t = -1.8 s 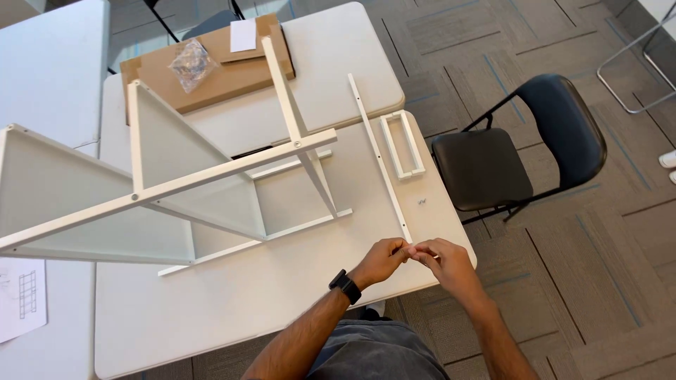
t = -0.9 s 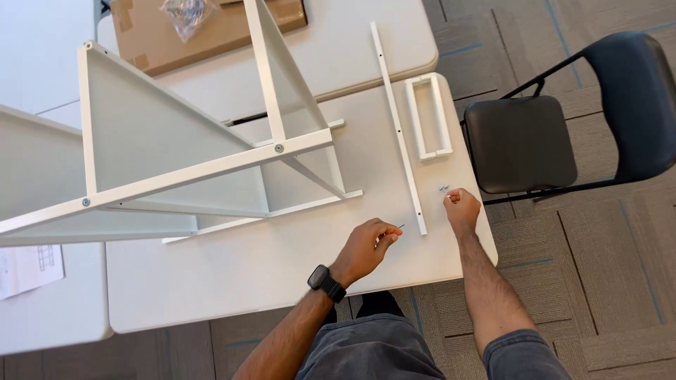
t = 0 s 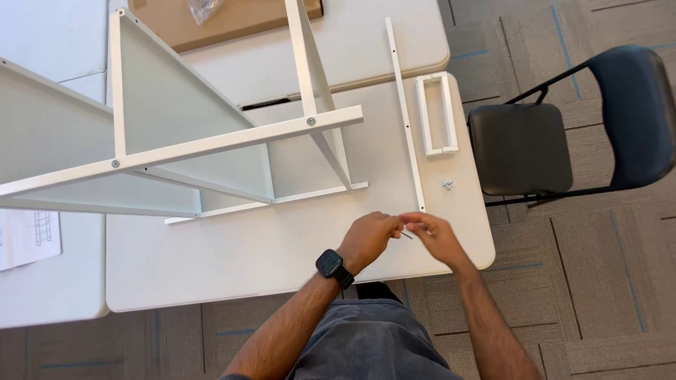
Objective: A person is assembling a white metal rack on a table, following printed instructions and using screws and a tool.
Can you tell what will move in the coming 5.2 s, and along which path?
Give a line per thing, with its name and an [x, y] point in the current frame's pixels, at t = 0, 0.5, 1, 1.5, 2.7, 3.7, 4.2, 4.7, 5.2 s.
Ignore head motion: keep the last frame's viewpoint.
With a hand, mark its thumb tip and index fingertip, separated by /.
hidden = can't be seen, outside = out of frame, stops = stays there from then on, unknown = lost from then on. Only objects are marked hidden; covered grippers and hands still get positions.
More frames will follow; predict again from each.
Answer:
small metal Allen key: [406, 234] [383, 227] [388, 149] [309, 123] [323, 111] [304, 120] [321, 108] [262, 108] [290, 106]
left hand: [398, 235]/[397, 233] [380, 227]/[380, 227] [260, 188]/[257, 187] [304, 141]/[298, 122] [285, 149]/[299, 101] [239, 118]/[259, 118] [241, 117]/[255, 124] stops
right hand: [408, 226]/[403, 214] [386, 233]/[376, 218] [396, 151]/[386, 136] [306, 118]/[303, 116] [326, 87]/[321, 97] [291, 172]/[279, 131] [334, 95]/[314, 92] [280, 108]/[260, 106] [289, 174]/[282, 161]

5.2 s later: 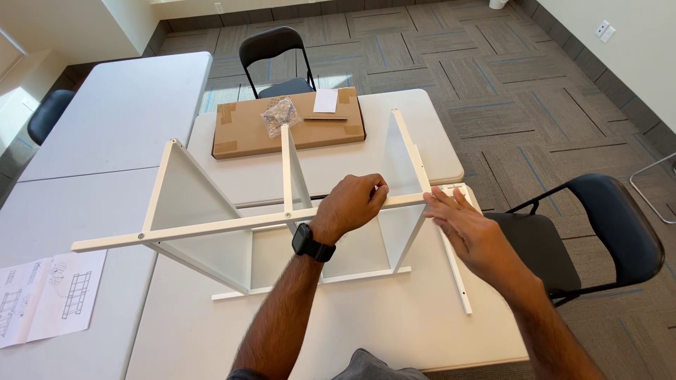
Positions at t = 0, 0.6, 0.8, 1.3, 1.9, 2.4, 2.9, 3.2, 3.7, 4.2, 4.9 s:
small metal Allen key: [418, 184] [436, 185] [423, 176] [415, 205] [442, 194] [439, 179] [425, 175] [404, 185] [421, 187] [438, 188] hidden
left hand: [385, 189]/[383, 197] [385, 189]/[383, 196] [384, 188]/[382, 196] [385, 191]/[384, 198] [384, 191]/[384, 198] [385, 191]/[384, 198] [385, 191]/[385, 198] [379, 190]/[382, 193] [376, 192]/[382, 194] [376, 192]/[382, 195] [369, 181]/[380, 175]
right hand: [431, 224]/[422, 216] [451, 179]/[429, 172] [435, 181]/[410, 173] [408, 222]/[414, 210] [450, 203]/[436, 190] [443, 182]/[426, 176] [424, 175]/[412, 158] [417, 190]/[398, 177] [432, 217]/[416, 207] [456, 198]/[432, 183] [428, 170]/[403, 147]

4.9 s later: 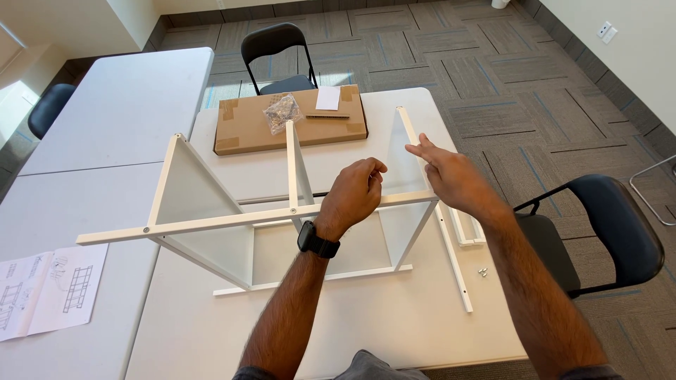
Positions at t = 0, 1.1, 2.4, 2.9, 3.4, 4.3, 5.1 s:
small metal Allen key: hidden [443, 188] [456, 195] [452, 196] [454, 195] [454, 196] [511, 204]
silver screw: hidden [439, 194] [453, 195] [449, 193] [449, 192] [448, 193] [486, 202]
left hand: [373, 179]/[384, 172] [384, 187]/[392, 184] [448, 196]/[440, 194] [445, 195]/[441, 194] [443, 196]/[441, 192] [442, 193]/[442, 190] [479, 206]/[476, 199]
right hand: [433, 168]/[408, 145] [462, 206]/[441, 188] [458, 190]/[452, 191] [457, 189]/[451, 191] [458, 190]/[452, 192] [458, 189]/[451, 190] [501, 203]/[502, 199]

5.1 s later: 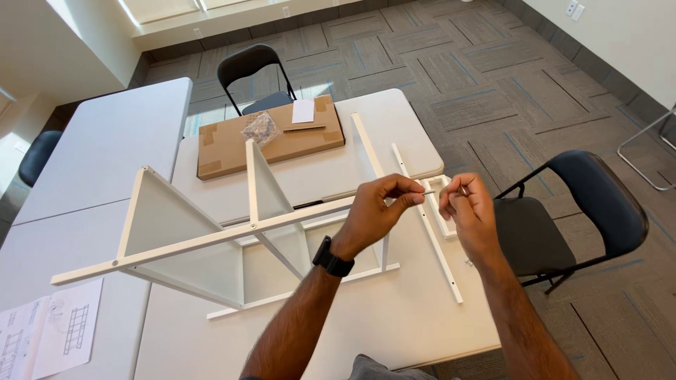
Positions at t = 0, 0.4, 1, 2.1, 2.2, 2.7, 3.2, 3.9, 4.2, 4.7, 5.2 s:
small metal Allen key: [461, 191] [503, 229] [500, 264] [487, 278] [490, 275] [485, 224] [289, 213] [272, 211] [270, 206] [265, 211] [261, 213]
silver screw: [430, 192] [472, 223] [488, 263] [483, 282] [485, 279] [474, 275] stops
left hand: [424, 197]/[421, 190] [472, 223]/[469, 217] [408, 200]/[414, 183] [406, 201]/[413, 183] [406, 201]/[414, 182] [331, 225]/[336, 207] [250, 234]/[244, 216] [241, 240]/[238, 233] [240, 241]/[238, 232] [236, 241]/[245, 215] [239, 241]/[249, 223]
right hand: [452, 191]/[451, 187] [475, 226]/[470, 221] [488, 264]/[489, 261] [478, 282]/[482, 276] [477, 277]/[484, 273] [490, 230]/[479, 216] [266, 216]/[264, 213] [252, 218]/[252, 218] stops

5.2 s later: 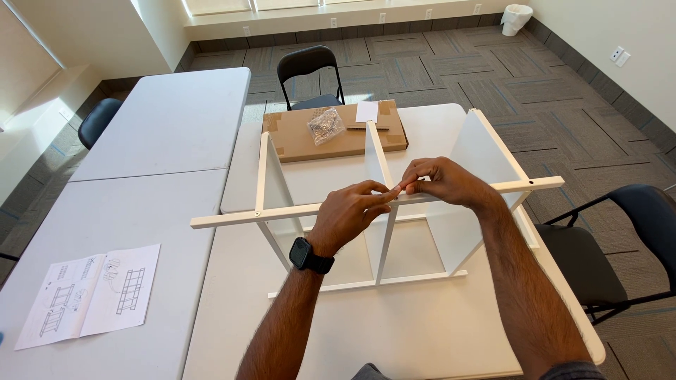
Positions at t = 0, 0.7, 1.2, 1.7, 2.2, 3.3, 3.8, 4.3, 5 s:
small metal Allen key: [407, 187] [403, 189] [397, 179] [392, 178] [396, 193] [406, 195] [400, 182] [397, 176] [391, 193]
left hand: [391, 209]/[399, 194] [391, 207]/[394, 199] [391, 208]/[397, 186] [388, 208]/[400, 185] [393, 220]/[398, 193] [391, 228]/[399, 194] [393, 223]/[399, 189] [394, 223]/[399, 188] [386, 215]/[388, 201]
right hand: [401, 193]/[400, 194] [401, 193]/[401, 192] [395, 183]/[391, 162] [396, 185]/[386, 160] [392, 204]/[383, 185] [414, 207]/[396, 185] [398, 185]/[408, 178] [386, 195]/[394, 197] [391, 195]/[389, 193]

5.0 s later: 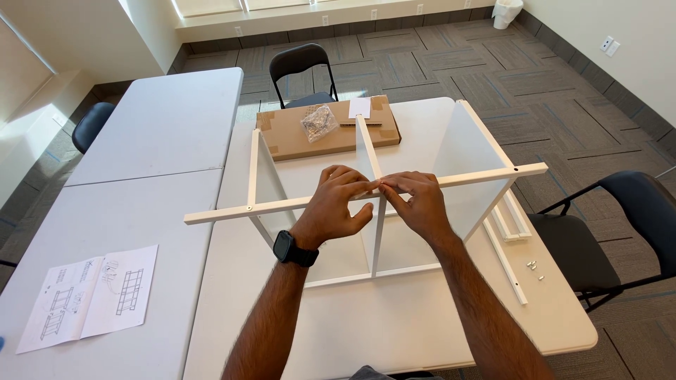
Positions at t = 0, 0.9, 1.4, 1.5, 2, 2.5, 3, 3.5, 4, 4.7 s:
small metal Allen key: [380, 185] [399, 171] [379, 186] [381, 193] [407, 191] [377, 177] [393, 195] [381, 177] [399, 199] hidden
left hand: [376, 206]/[378, 192] [396, 178]/[400, 173] [363, 191]/[361, 198] [373, 204]/[368, 210] [402, 196]/[404, 197] [381, 165]/[370, 171] [393, 198]/[393, 210] [394, 155]/[386, 169] [408, 188]/[412, 204] [409, 182]/[405, 203]

